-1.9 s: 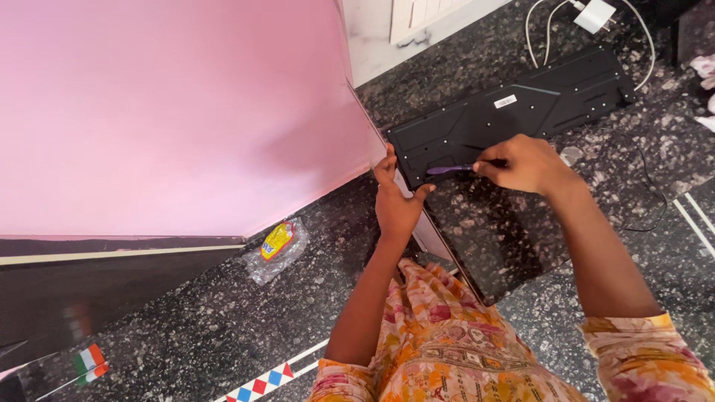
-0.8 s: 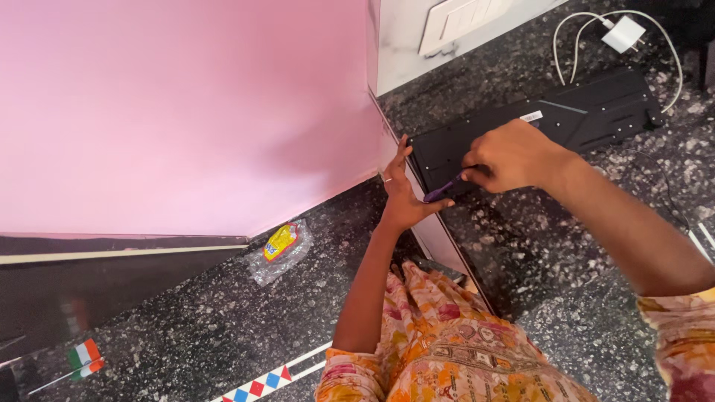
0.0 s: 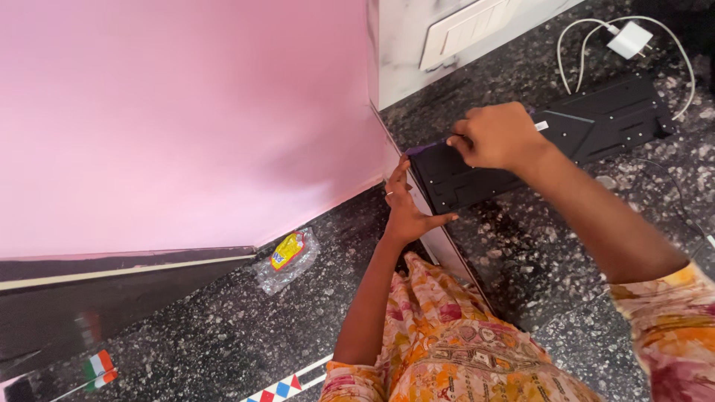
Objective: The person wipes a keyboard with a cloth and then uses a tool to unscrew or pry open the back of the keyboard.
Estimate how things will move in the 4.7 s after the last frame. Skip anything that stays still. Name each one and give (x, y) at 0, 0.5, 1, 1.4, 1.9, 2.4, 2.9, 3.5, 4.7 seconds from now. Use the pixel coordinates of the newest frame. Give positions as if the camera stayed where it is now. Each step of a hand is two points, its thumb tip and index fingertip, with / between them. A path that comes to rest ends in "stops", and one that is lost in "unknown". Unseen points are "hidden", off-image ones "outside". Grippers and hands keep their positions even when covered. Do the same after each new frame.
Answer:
purple toothbrush: (442, 143) (449, 158) (513, 146) (505, 148) (623, 114) (622, 103) (650, 153) (617, 156) (509, 215)
left hand: (454, 218)/(407, 161) (454, 218)/(407, 153) (453, 218)/(408, 152) (474, 220)/(448, 158) (485, 194)/(456, 156) (482, 185)/(459, 157) (480, 183)/(456, 156) (470, 178)/(455, 158) (464, 177)/(465, 164)
right hand: (455, 147)/(464, 144) (455, 163)/(463, 162) (520, 152)/(524, 155) (523, 161)/(520, 140) (617, 143)/(620, 109) (626, 130)/(631, 96) (647, 172)/(656, 152) (613, 178)/(625, 159) (514, 241)/(519, 212)

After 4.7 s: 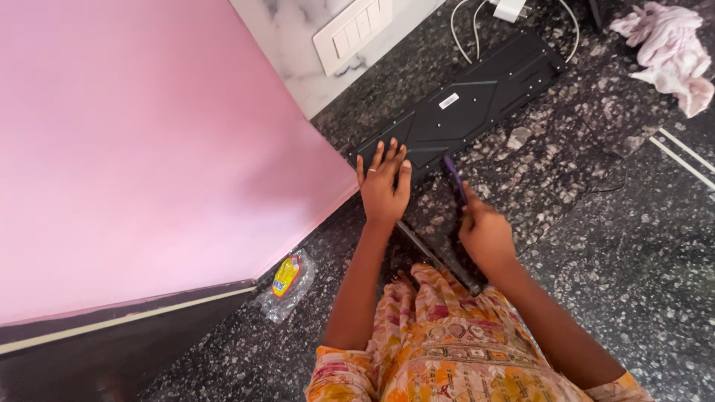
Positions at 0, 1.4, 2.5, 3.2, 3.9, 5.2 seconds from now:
purple toothbrush: (460, 188) (434, 215) (488, 191) (425, 164) (402, 150) (415, 154)
left hand: (406, 162)/(405, 149) (366, 151)/(402, 141) (388, 166)/(411, 158) (394, 198)/(361, 164) (392, 192)/(361, 162) (394, 191)/(364, 162)
right hand: (471, 211)/(468, 182) (445, 236)/(439, 209) (497, 215)/(491, 193) (443, 171)/(427, 157) (422, 157)/(407, 148) (424, 158)/(423, 152)

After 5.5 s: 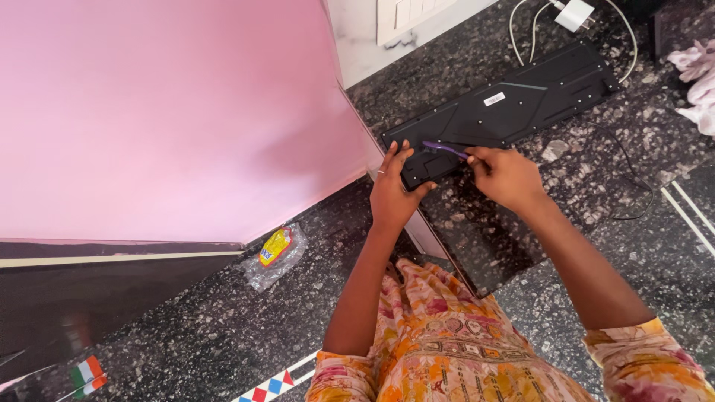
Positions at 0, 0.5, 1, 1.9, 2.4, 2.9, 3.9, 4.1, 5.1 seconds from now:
black keyboard: (500, 114) (500, 114) (500, 114) (500, 114) (484, 112) (497, 106) (556, 48) (556, 48) (525, 105)
purple toothbrush: (463, 154) (460, 159) (473, 157) (451, 198) (592, 128) (565, 85) (590, 98) (611, 88) (648, 95)
left hand: (435, 186)/(411, 151) (435, 186)/(411, 152) (437, 179)/(413, 155) (406, 164)/(401, 162) (458, 148)/(442, 131) (521, 138)/(507, 113) (581, 134)/(563, 133) (574, 143)/(554, 134) (515, 160)/(513, 107)
right hand: (473, 161)/(469, 153) (476, 169)/(467, 154) (485, 168)/(480, 156) (475, 202)/(472, 187) (604, 128)/(612, 125) (581, 85)/(589, 82) (605, 105)/(632, 80) (607, 111)/(633, 85) (584, 149)/(575, 146)

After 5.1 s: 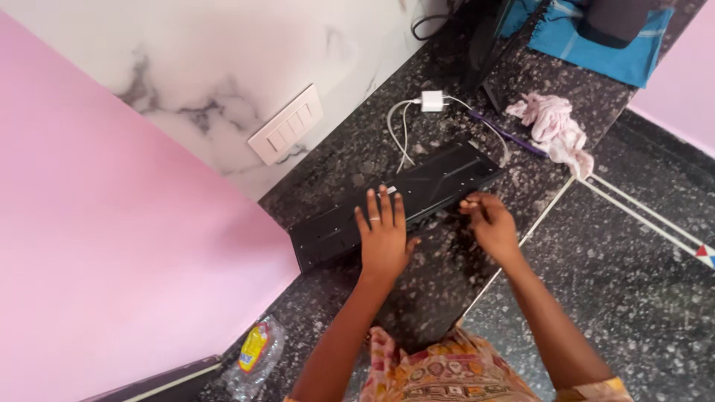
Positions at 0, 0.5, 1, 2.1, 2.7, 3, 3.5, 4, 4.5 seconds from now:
black keyboard: (397, 205) (395, 212) (484, 306) outside outside outside outside outside outside
left hand: (420, 234)/(399, 193) (385, 216)/(387, 195) (468, 275)/(451, 252) outside outside outside outside outside outside
right hand: (472, 204)/(467, 202) (507, 221)/(507, 203) (639, 288)/(632, 282) outside outside outside outside outside outside

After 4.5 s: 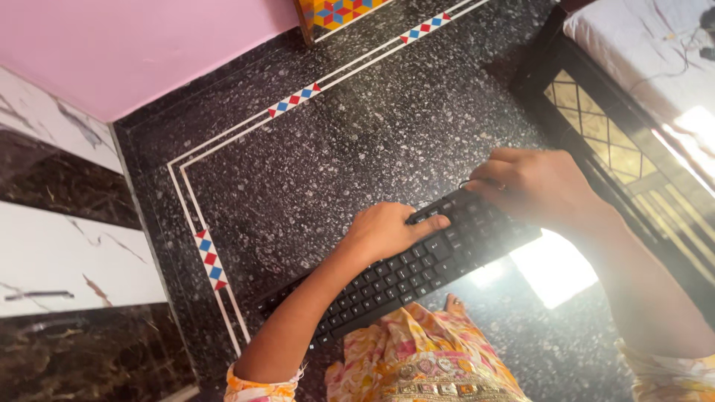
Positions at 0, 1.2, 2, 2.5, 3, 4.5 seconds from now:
black keyboard: (411, 259) (474, 287) (464, 219) (453, 176) (438, 218) (405, 232)
left hand: (447, 225)/(413, 236) (482, 245)/(452, 264) (547, 204)/(521, 151) (483, 123)/(428, 106) (463, 172)/(426, 185) (468, 217)/(420, 208)
right hand: (480, 196)/(482, 188) (607, 135)/(596, 130) (520, 195)/(510, 191) (505, 149)/(486, 148) (492, 232)/(475, 244) (570, 148)/(569, 141)

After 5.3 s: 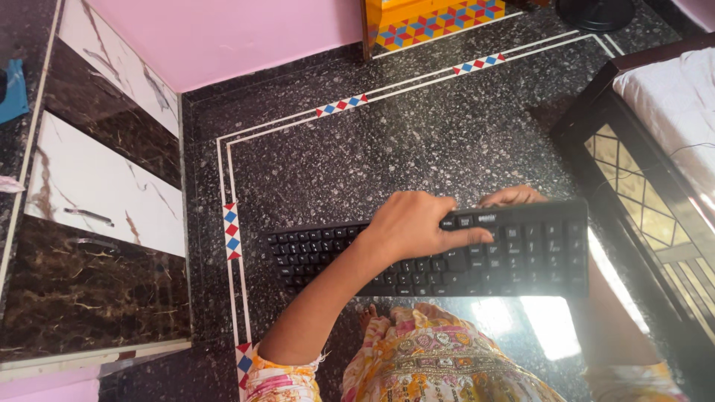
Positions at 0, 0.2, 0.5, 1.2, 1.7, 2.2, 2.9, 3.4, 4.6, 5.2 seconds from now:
black keyboard: (430, 250) (425, 238) (412, 232) (393, 231) (405, 267) (395, 253) (358, 217) (407, 230) (387, 210) (391, 220)
left hand: (486, 247)/(434, 233) (481, 224)/(433, 222) (474, 205)/(420, 206) (463, 196)/(416, 192) (476, 262)/(428, 238) (464, 225)/(412, 226) (429, 182)/(383, 179) (490, 208)/(437, 199) (474, 175)/(418, 180) (487, 236)/(443, 211)
right hand: (506, 218)/(488, 210) (507, 210)/(500, 197) (473, 241)/(472, 224) (504, 283)/(502, 267) (475, 230)/(471, 215) (477, 222)/(468, 224) (468, 281)/(462, 262) (523, 216)/(512, 200) (479, 259)/(470, 251) (540, 141)/(538, 131)

